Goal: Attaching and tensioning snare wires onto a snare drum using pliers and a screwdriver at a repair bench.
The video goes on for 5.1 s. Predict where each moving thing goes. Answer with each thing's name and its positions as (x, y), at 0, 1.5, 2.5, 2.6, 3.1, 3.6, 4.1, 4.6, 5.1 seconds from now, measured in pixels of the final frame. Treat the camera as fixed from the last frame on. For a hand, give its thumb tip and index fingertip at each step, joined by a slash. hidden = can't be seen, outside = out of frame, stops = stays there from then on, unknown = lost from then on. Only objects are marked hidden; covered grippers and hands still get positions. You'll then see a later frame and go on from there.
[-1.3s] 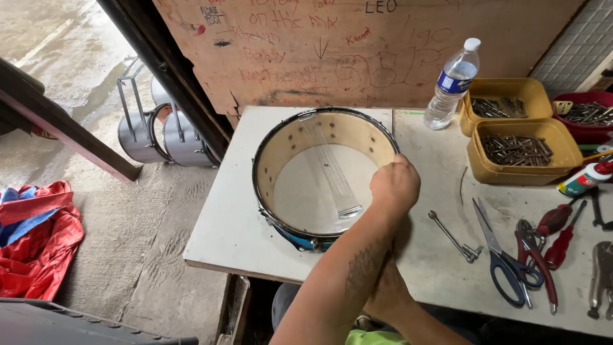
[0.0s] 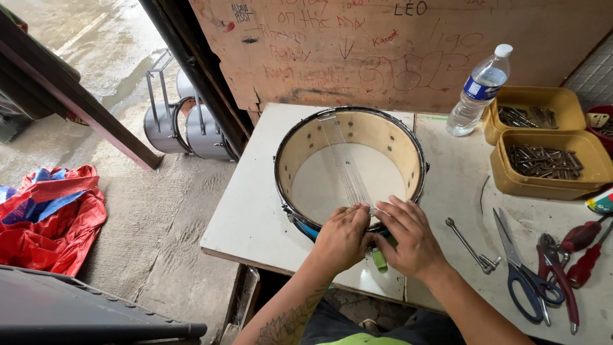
clear plastic strap: (482, 195) (482, 195) (482, 201) (480, 201) (466, 206) (351, 235) (340, 195) (335, 178) (344, 174)
left hand: (376, 235)/(365, 224) (363, 234)/(361, 211) (331, 242)/(330, 239) (341, 259)/(341, 255) (373, 270)/(370, 260) (357, 237)/(359, 236) (335, 190)/(339, 182) (338, 181)/(341, 176) (334, 183)/(336, 179)
right hand: (372, 235)/(373, 214) (485, 245)/(489, 241) (479, 230)/(488, 238) (479, 229)/(489, 237) (462, 239)/(462, 239) (380, 290)/(382, 289) (377, 207)/(380, 206) (369, 205)/(370, 204) (367, 218)/(365, 204)

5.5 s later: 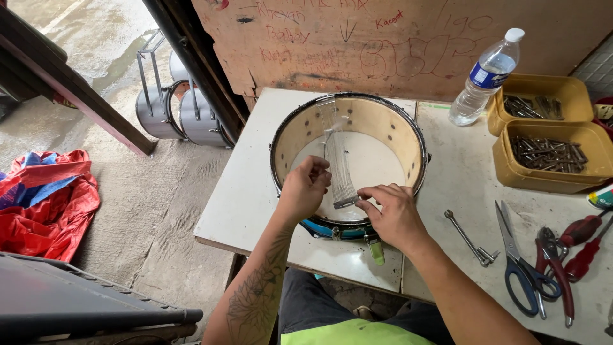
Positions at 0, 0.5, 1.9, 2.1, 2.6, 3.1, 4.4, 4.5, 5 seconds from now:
metal snare wires: (337, 156) (337, 149) (341, 143) (344, 146) (349, 150) stops
clear plastic strap: (326, 146) (327, 133) (355, 134) (347, 146) (360, 185) (358, 174) (368, 157) (366, 148) (365, 156)
left hand: (326, 176)/(327, 167) (343, 167)/(338, 150) (374, 186)/(368, 172) (375, 184)/(369, 178) (361, 189)/(357, 184) (375, 207)/(366, 179) (361, 194)/(360, 192) stops
right hand: (357, 202)/(359, 194) (368, 184)/(369, 181) (378, 185)/(377, 175) (375, 200)/(380, 184) (385, 211)/(382, 197) (389, 205)/(381, 189) (393, 226)/(379, 192) (393, 228)/(378, 191) (399, 231)/(378, 190)

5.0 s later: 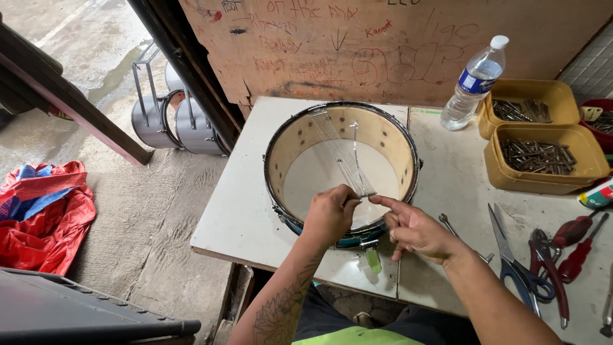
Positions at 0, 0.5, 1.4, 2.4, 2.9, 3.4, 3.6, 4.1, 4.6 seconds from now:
clear plastic strap: (357, 163) (366, 180) (374, 250) (368, 240) (364, 242) (349, 197) (346, 192) (355, 180) (354, 174)
left hand: (356, 201)/(354, 201) (356, 203)/(356, 198) (360, 238)/(373, 233) (366, 250)/(365, 244) (342, 253)/(358, 235) (346, 198)/(344, 194) (350, 200)/(346, 194) (357, 218)/(348, 182) (353, 204)/(355, 201)
right hand: (392, 237)/(371, 196) (394, 251)/(375, 200) (381, 262)/(372, 259) (392, 251)/(384, 243) (359, 227)/(349, 234) (367, 240)/(370, 233) (372, 236)/(370, 221) (374, 219)/(372, 216) (367, 208)/(360, 206)

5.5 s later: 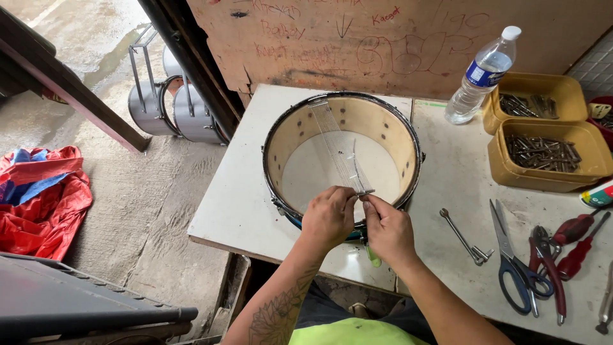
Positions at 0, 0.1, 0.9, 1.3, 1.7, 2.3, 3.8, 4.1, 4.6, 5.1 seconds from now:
clear plastic strap: (356, 172) (355, 171) (366, 215) (377, 236) (384, 243) (377, 229) (363, 209) (363, 209) stops
left hand: (353, 197)/(353, 195) (353, 197)/(353, 195) (364, 199)/(362, 190) (373, 235)/(376, 237) (375, 239)/(376, 238) (333, 215)/(338, 217) (348, 193)/(353, 195) (347, 195)/(352, 194) (353, 195)/(356, 199) (359, 194)/(358, 198)
right hand: (366, 203)/(358, 196) (366, 204)/(358, 197) (371, 220)/(362, 222) (389, 244)/(372, 243) (397, 240)/(370, 242) (385, 249)/(374, 249) (386, 246)/(384, 244) (385, 243)/(382, 241) (387, 239)/(382, 237) (384, 237)/(379, 235)

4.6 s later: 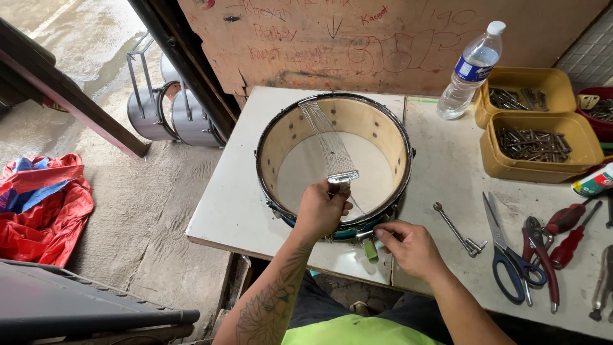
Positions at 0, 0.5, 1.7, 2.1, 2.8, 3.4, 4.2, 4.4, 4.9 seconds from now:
metal snare wires: (328, 142) (329, 142) (336, 146) (333, 155) (333, 156) (335, 151) (338, 149) (338, 152) (335, 158)
clear plastic strap: (358, 206) (360, 206) (369, 202) (372, 237) (376, 238) (381, 209) (398, 193) (402, 191) (406, 189)
left hand: (345, 190)/(348, 194) (351, 189)/(350, 193) (367, 213)/(358, 202) (345, 214)/(350, 205) (363, 225)/(360, 218) (376, 213)/(373, 212) (363, 219)/(335, 220) (373, 220)/(345, 226) (380, 220)/(351, 230)
right hand: (380, 232)/(375, 230) (377, 231)/(373, 229) (367, 233)/(368, 236) (382, 256)/(387, 267) (380, 256)/(385, 270) (379, 212)/(386, 225) (403, 198)/(409, 211) (408, 197)/(413, 211) (410, 193)/(413, 205)

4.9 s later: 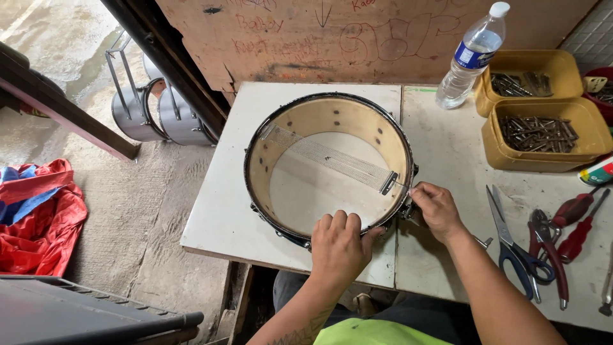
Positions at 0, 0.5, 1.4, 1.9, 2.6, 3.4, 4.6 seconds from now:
left hand: (381, 227)/(352, 237) (382, 227)/(351, 238) (382, 228)/(348, 236) (381, 228)/(348, 236) (372, 226)/(356, 221) (359, 202)/(369, 185) (319, 176)/(331, 146)
right hand: (411, 191)/(414, 204) (412, 191)/(418, 202) (412, 212)/(412, 201) (412, 210)/(418, 194) (410, 206)/(410, 201) stops

